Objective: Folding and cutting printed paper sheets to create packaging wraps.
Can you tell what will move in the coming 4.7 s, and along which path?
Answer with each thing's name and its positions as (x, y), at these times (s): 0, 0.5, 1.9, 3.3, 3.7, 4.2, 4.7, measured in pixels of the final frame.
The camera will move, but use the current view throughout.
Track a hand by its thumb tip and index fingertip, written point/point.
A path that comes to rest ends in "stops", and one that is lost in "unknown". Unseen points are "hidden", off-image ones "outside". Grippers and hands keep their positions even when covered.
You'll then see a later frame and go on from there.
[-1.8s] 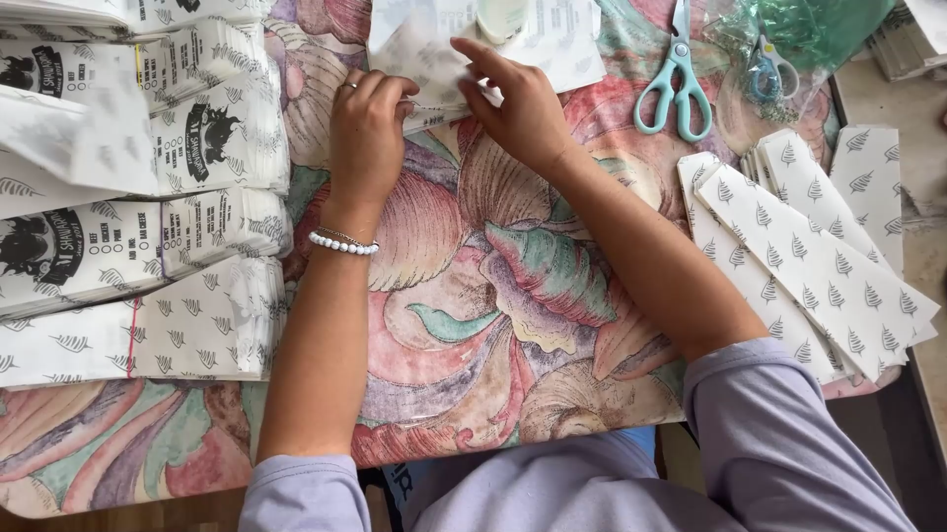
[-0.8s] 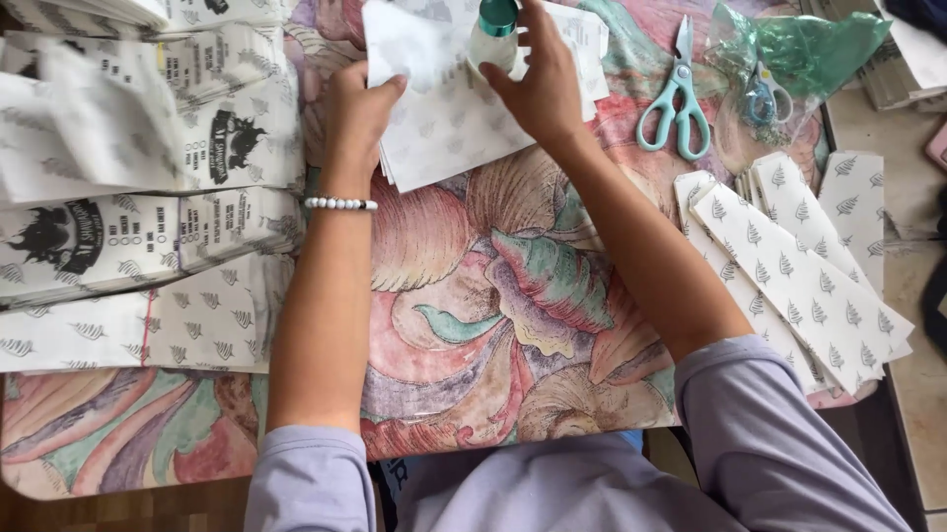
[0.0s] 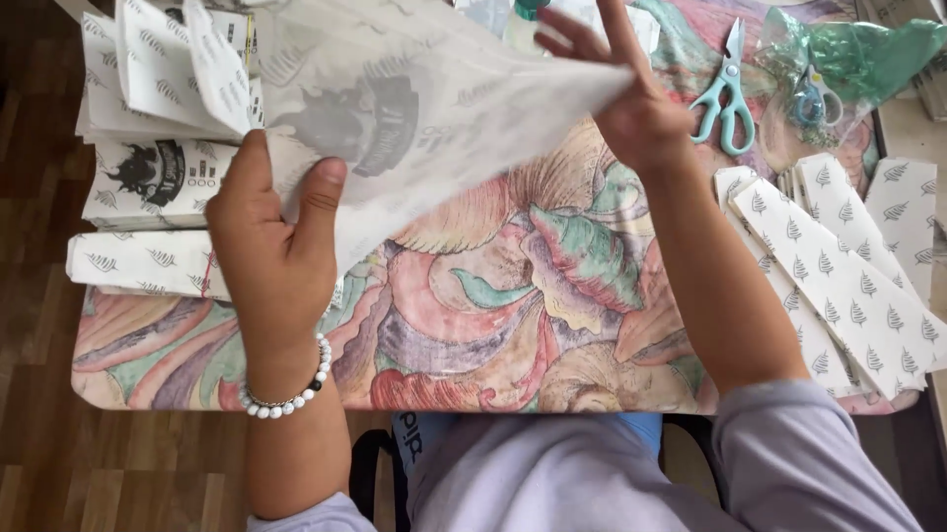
printed paper wrap sheet: (414, 111) (544, 221) (555, 285) (593, 304) (594, 294) (587, 293) (589, 274)
left hand: (325, 154)/(294, 199) (468, 224)/(457, 229) (434, 300)/(433, 278) (468, 293)/(470, 280) (473, 300)/(470, 278) (483, 292)/(497, 280) (472, 287)/(469, 276)
right hand: (628, 110)/outside (654, 224)/(687, 183) (655, 294)/(723, 258) (680, 318)/(715, 301) (681, 312)/(768, 282) (657, 308)/(701, 266) (671, 305)/(686, 289)

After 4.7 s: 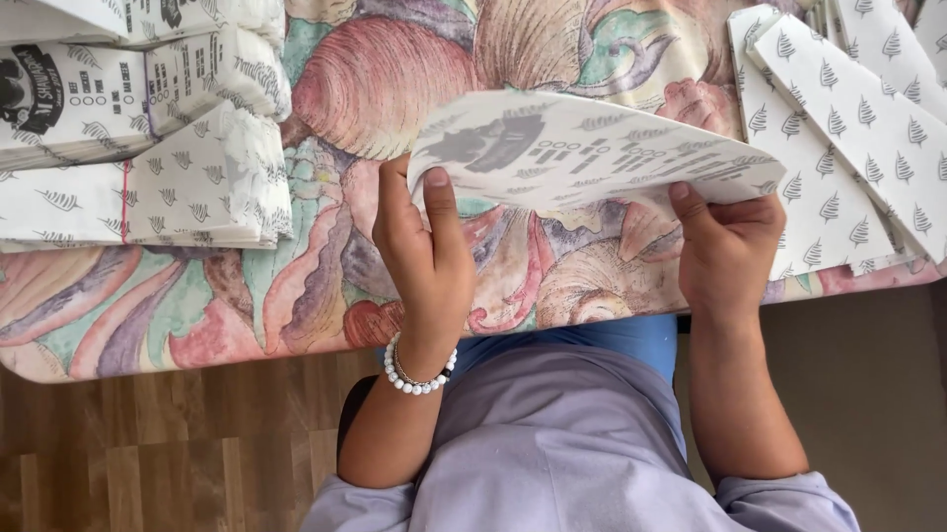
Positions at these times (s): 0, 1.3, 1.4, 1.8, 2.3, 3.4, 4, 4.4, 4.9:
printed paper wrap sheet: (577, 151) (560, 134) (556, 140) (545, 244) (547, 218) (539, 230) (550, 233) (561, 224) (551, 233)
left hand: (429, 176)/(427, 168) (438, 178)/(445, 167) (439, 197)/(452, 196) (425, 171)/(391, 115) (470, 131)/(453, 141) (437, 141)/(427, 153) (474, 196)/(482, 136) (476, 181)/(483, 137) (480, 203)/(503, 134)
right hand: (679, 185)/(695, 162) (641, 65)/(642, 70) (651, 70)/(646, 84) (536, 145)/(532, 150) (537, 125)/(529, 129) (545, 146)/(492, 140) (545, 142)/(489, 139) (636, 120)/(577, 125) (635, 141)/(558, 131)

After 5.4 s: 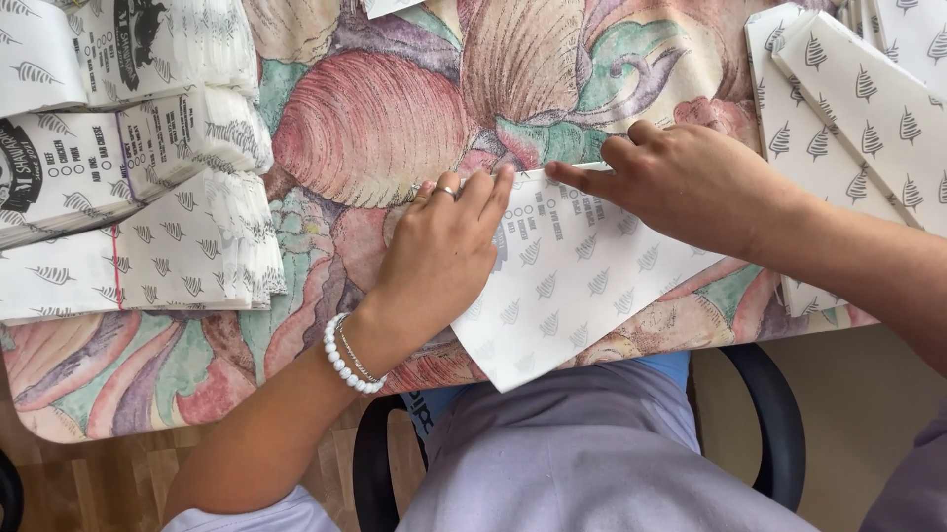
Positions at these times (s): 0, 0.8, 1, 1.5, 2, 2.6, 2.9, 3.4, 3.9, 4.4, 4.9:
printed paper wrap sheet: (570, 266) (564, 266) (567, 263) (569, 258) (551, 263) (551, 249) (574, 211) (557, 249) (559, 268) (568, 264) (574, 260)
left hand: (483, 232)/(508, 166) (501, 227)/(549, 164) (498, 223)/(550, 164) (501, 219)/(537, 168) (474, 216)/(505, 177) (416, 300)/(417, 267) (429, 316)/(431, 286) (467, 367)/(473, 339) (500, 215)/(523, 178) (496, 225)/(524, 178) (501, 216)/(533, 176)
right hand: (642, 169)/(547, 160) (679, 168)/(593, 154) (672, 172)/(595, 158) (753, 152)/(720, 168) (636, 180)/(614, 174) (650, 188)/(620, 178) (636, 190)/(628, 179) (643, 197)/(589, 172) (633, 197)/(590, 169) (681, 188)/(653, 172) (649, 203)/(605, 183)

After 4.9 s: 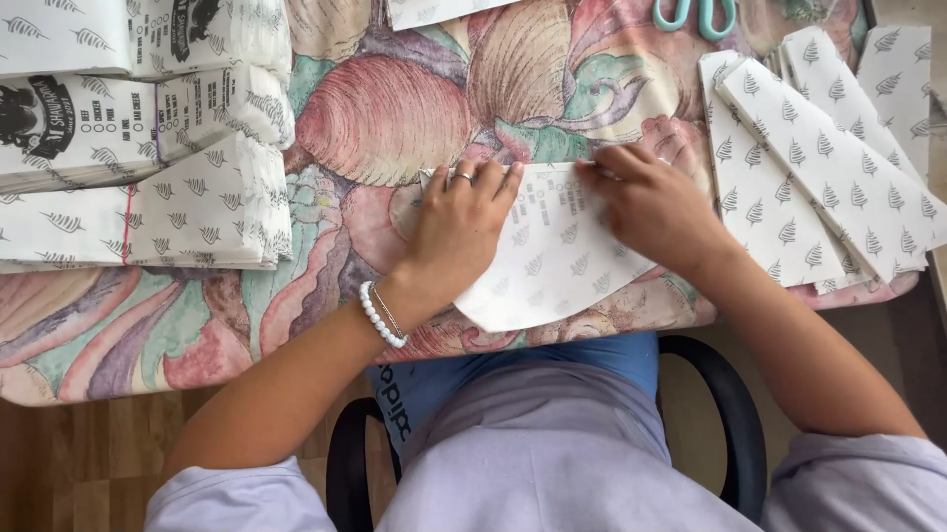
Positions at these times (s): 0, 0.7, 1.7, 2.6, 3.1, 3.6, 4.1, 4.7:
printed paper wrap sheet: (550, 244) (580, 222) (586, 177) (547, 174) (576, 198) (564, 189) stops
left hand: (488, 204)/(517, 170) (575, 172)/(570, 152) (430, 114)/(447, 88) (432, 190)/(441, 179) (454, 257)/(464, 246) (456, 256)/(464, 247) (454, 258)/(470, 252) (444, 257)/(467, 241)
right hand: (614, 193)/(578, 176) (714, 155)/(775, 82) (580, 121)/(605, 122) (508, 283)/(495, 269) (514, 284)/(500, 271) (519, 240)/(519, 247) (535, 239)/(537, 242) (587, 235)/(570, 227)

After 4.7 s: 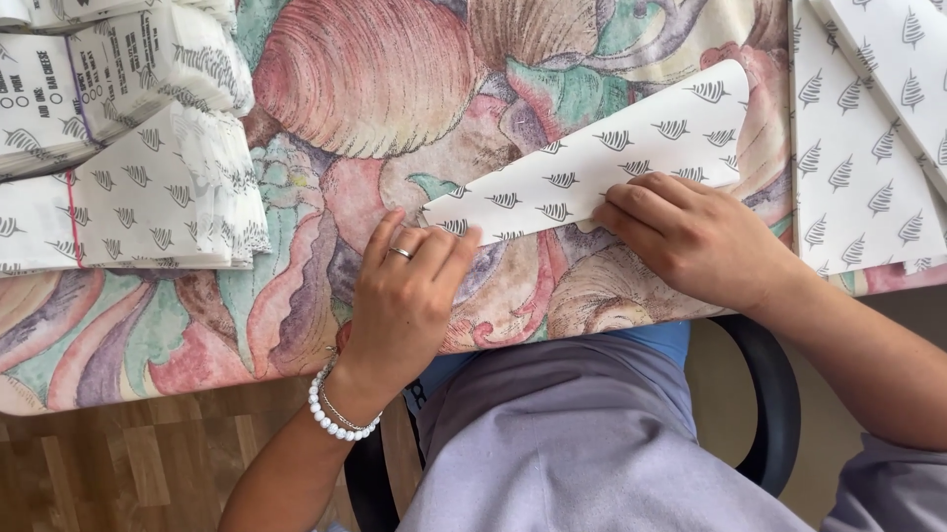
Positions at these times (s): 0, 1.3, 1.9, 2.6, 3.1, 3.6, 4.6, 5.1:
printed paper wrap sheet: (599, 160) (608, 157) (598, 161) (570, 160) (577, 165) (596, 163) (564, 174) (587, 176)
left hand: (448, 250)/(475, 229) (448, 253)/(474, 226) (459, 249)/(473, 232) (436, 257)/(466, 240) (463, 263)/(527, 224) (444, 257)/(490, 227) (481, 198)/(479, 158) (500, 224)/(478, 181)
right hand: (623, 215)/(601, 204) (640, 213)/(619, 199) (636, 211)/(628, 199) (579, 143)/(530, 141) (623, 179)/(625, 180) (667, 201)/(645, 198) (547, 148)/(518, 98) (515, 200)/(523, 151)

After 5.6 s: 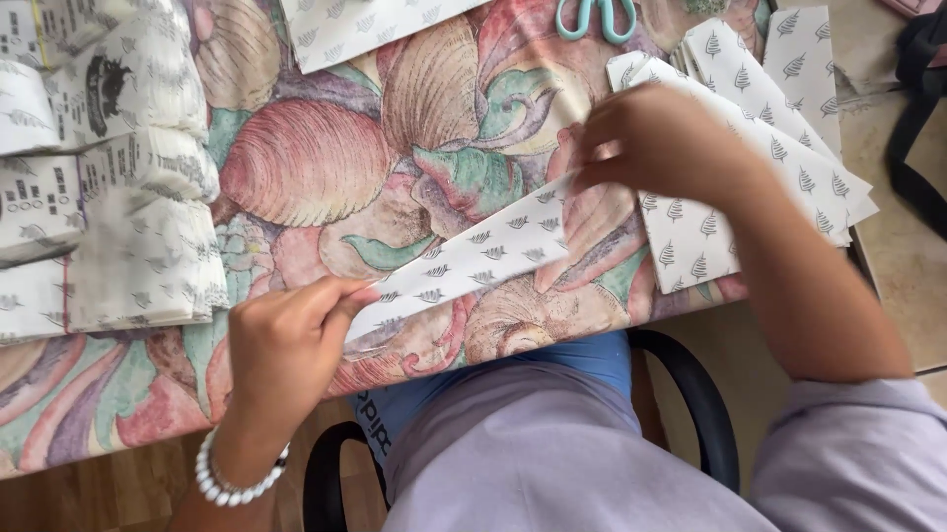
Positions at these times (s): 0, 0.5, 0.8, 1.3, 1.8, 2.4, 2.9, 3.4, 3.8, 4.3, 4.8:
printed paper wrap sheet: (466, 259) (514, 272) (730, 132) (721, 119) hidden hidden hidden hidden hidden hidden hidden
stack of folded paper wraps: (747, 148) (747, 148) (747, 148) (726, 151) (849, 24) (843, 15) (807, 22) (836, 22) (811, 23) (799, 47) (762, 160)
left hand: (373, 292)/(368, 295) (444, 279)/(421, 277) (542, 153)/(544, 151) (727, 138)/(681, 133) (813, 72)/outside (766, 96)/(752, 40) (753, 111)/(726, 76) (790, 94)/(713, 102) (815, 97)/(731, 55) (826, 76)/(770, 102) (439, 58)/(433, 28)
right hand: (562, 186)/(577, 176) (542, 265)/(580, 269) (753, 83)/(749, 85) (726, 91)/(781, 53) (835, 22)/outside (784, 123)/(821, 45) (771, 110)/(803, 27) (782, 93)/(779, 44) (794, 97)/(785, 41) (784, 103)/(787, 62) (799, 160)/(816, 129)

